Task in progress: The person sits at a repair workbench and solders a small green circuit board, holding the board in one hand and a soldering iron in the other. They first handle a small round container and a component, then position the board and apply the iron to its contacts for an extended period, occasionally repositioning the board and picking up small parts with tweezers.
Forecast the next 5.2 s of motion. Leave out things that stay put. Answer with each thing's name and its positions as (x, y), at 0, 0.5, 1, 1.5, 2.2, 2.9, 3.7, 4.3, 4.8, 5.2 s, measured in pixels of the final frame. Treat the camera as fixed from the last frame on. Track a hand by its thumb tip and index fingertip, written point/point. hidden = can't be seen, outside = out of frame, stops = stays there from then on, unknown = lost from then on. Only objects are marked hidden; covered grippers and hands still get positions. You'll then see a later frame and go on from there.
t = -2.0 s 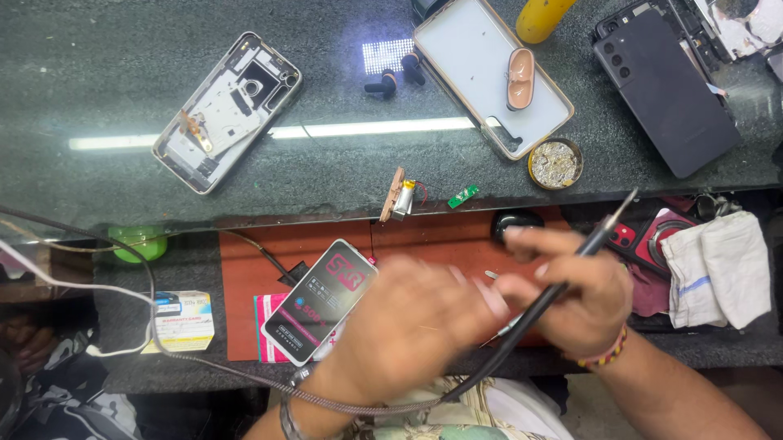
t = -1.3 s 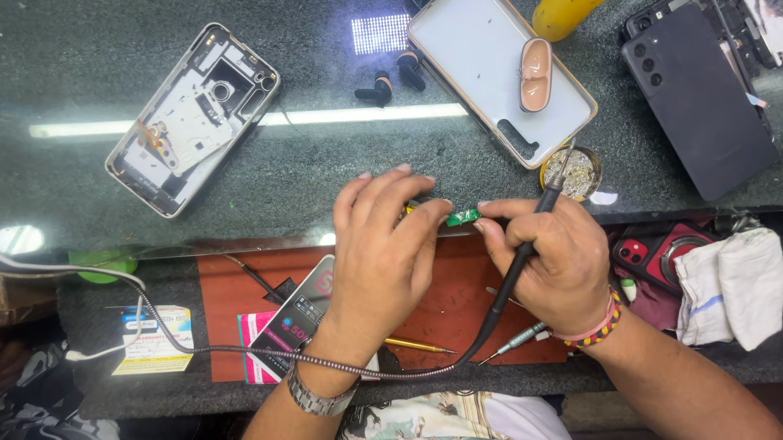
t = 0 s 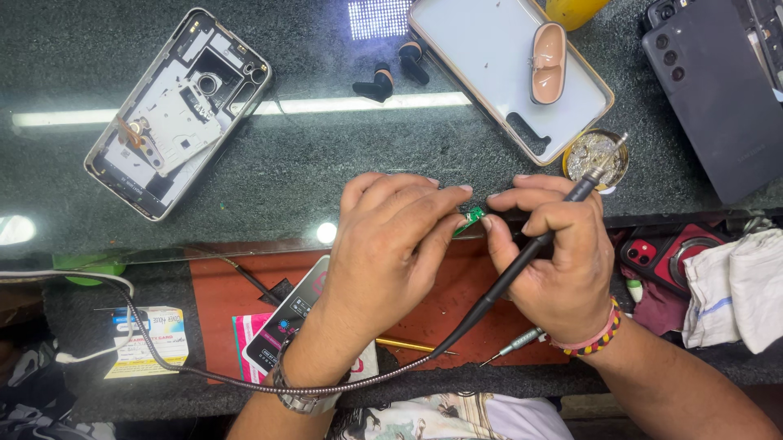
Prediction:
black soldering iron: (531, 253) (532, 258) (527, 255) (624, 262) (524, 273) (539, 272) (529, 274) (599, 296) (597, 301) (588, 301)
small green circuit board: (470, 219) (468, 220) (464, 224) (463, 225) (477, 233) (484, 217) (464, 203) stops
left hand: (459, 220)/(465, 194) (462, 208)/(476, 189) (456, 213)/(479, 193) (453, 211)/(477, 193) (461, 229)/(475, 208) (464, 218)/(484, 202) (469, 232)/(478, 209) (467, 239)/(476, 215) stops
right hand: (489, 218)/(533, 221) (490, 222)/(532, 233) (486, 219)/(526, 229) (642, 295)/(582, 215) (473, 240)/(514, 244) (494, 226)/(534, 235) (485, 229)/(532, 240) (575, 268)/(565, 238) (539, 258)/(535, 247) (513, 257)/(530, 254)

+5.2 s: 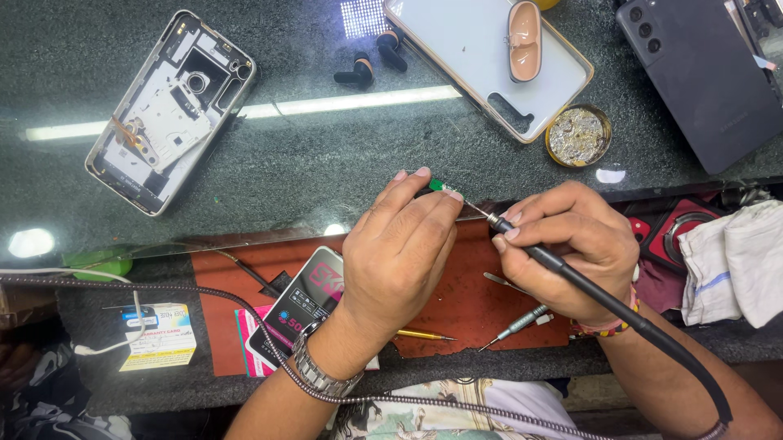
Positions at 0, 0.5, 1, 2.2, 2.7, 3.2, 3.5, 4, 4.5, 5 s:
black soldering iron: (575, 276) (571, 283) (553, 291) (550, 290) (551, 291) (551, 292) (561, 282) (552, 286) (552, 287) (544, 288)
right hand: (502, 238)/(516, 233) (494, 243)/(513, 236) (487, 258)/(500, 256) (486, 262)/(498, 261) (487, 262)/(497, 264) (487, 262)/(498, 265) (494, 242)/(508, 250) (488, 254)/(503, 257) (487, 261)/(502, 260) (483, 263)/(496, 264)

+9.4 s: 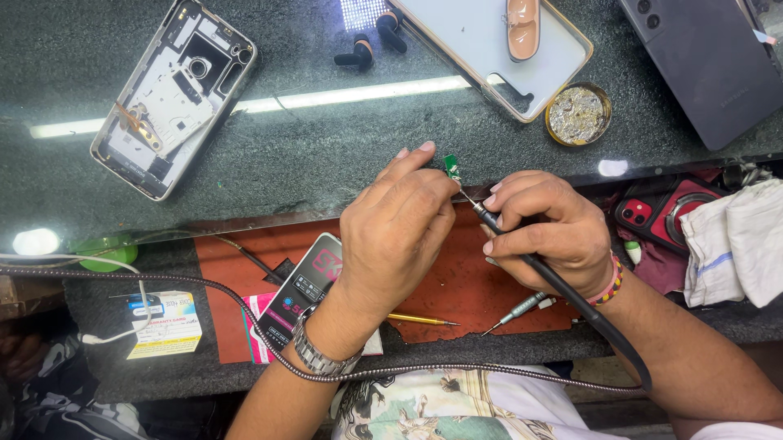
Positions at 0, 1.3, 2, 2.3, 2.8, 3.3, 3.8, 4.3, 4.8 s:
black soldering iron: (541, 268) (618, 227) (642, 206) (606, 233) (527, 273) (516, 274) stops
right hand: (481, 249)/(495, 250) (576, 168)/(588, 164) (583, 151)/(591, 146) (555, 192)/(581, 186) (477, 244)/(492, 243) (469, 248)/(478, 249) stops

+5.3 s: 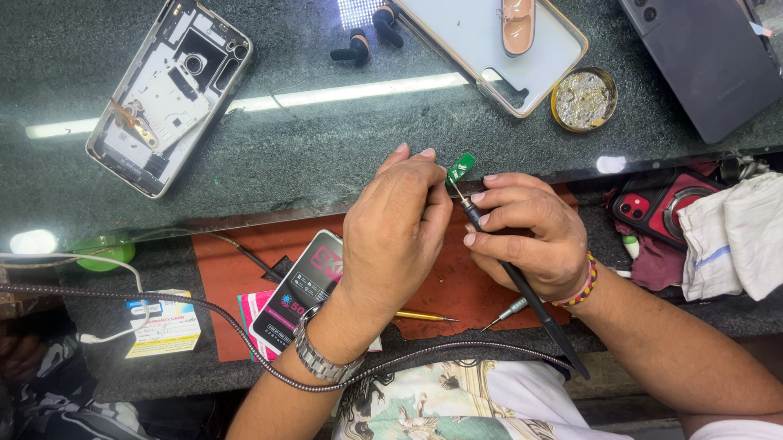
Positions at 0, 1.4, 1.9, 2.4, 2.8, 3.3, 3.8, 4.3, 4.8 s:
small green circuit board: (460, 169) (469, 167) (470, 165) (471, 162) stops
left hand: (442, 184)/(437, 176) (450, 181)/(447, 173) (452, 183)/(451, 174) (452, 181)/(450, 172) (452, 179)/(448, 167) stops
right hand: (462, 243)/(471, 244) (479, 238)/(491, 240) (476, 242)/(490, 240) (471, 242)/(486, 241) (471, 236)/(485, 237) (470, 234)/(481, 235) (471, 233)/(482, 234) (471, 233)/(480, 232) (477, 227)/(490, 233)

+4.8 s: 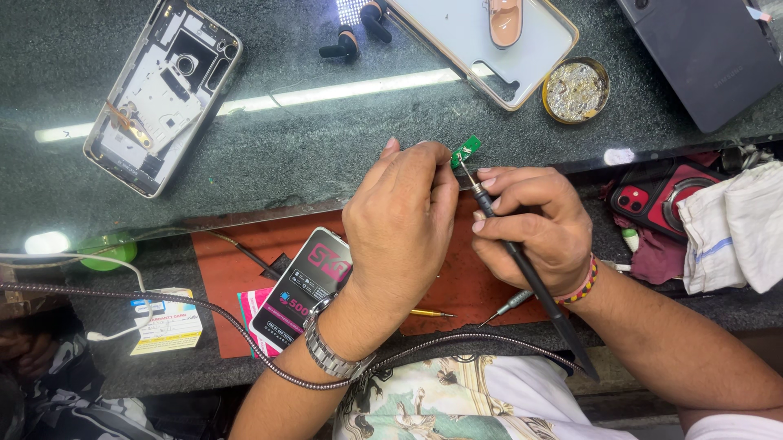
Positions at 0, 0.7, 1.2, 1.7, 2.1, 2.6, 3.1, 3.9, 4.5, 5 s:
black soldering iron: (517, 254) (535, 228) (557, 241) (566, 275) (559, 295) (555, 294) (552, 289) (564, 281) (553, 129) (506, 297)
small green circuit board: (465, 153) (469, 168) (470, 205) (445, 225) (439, 234) (449, 233) (483, 265) (477, 249) (497, 81) (457, 256)
small battery on peach plastic piece: hidden (432, 202) (448, 235) (465, 268) (448, 290) (452, 285) (459, 301) (458, 294) (450, 285) (404, 297)
left hand: (447, 169)/(442, 157) (451, 179)/(445, 166) (454, 221)/(439, 204) (429, 246)/(405, 224) (426, 254)/(407, 233) (436, 259)/(415, 233) (451, 276)/(436, 255) (444, 260)/(433, 240) (445, 244)/(436, 226) (398, 256)/(389, 241)
right hand: (471, 222)/(484, 227) (486, 185)/(504, 172) (491, 213)/(523, 184) (520, 240)/(522, 214) (481, 289)/(520, 243) (477, 279)/(513, 233) (478, 286)/(508, 238) (489, 259)/(516, 224) (510, 91)/(533, 75) (466, 271)/(477, 272)

